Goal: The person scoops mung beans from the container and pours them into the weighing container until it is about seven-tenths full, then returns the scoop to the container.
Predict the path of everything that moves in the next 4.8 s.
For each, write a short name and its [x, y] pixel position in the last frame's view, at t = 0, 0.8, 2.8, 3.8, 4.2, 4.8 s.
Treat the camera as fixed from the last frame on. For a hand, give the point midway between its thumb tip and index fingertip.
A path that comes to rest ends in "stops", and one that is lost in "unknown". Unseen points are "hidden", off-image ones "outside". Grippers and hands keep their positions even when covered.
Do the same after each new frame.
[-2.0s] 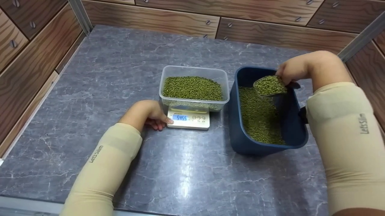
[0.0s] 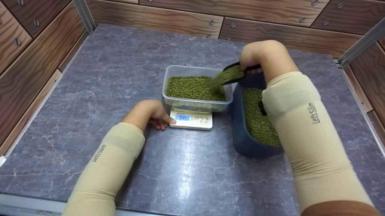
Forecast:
black plastic scoop: hidden [223, 77] hidden [256, 130] [257, 129] [262, 119]

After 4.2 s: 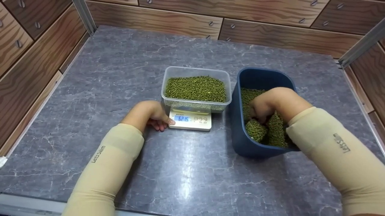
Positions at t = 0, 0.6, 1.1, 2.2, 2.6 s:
black plastic scoop: [256, 130] [261, 120] [269, 107] [274, 86] hidden
right hand: [267, 122] [277, 111] [288, 100] [293, 89] unknown

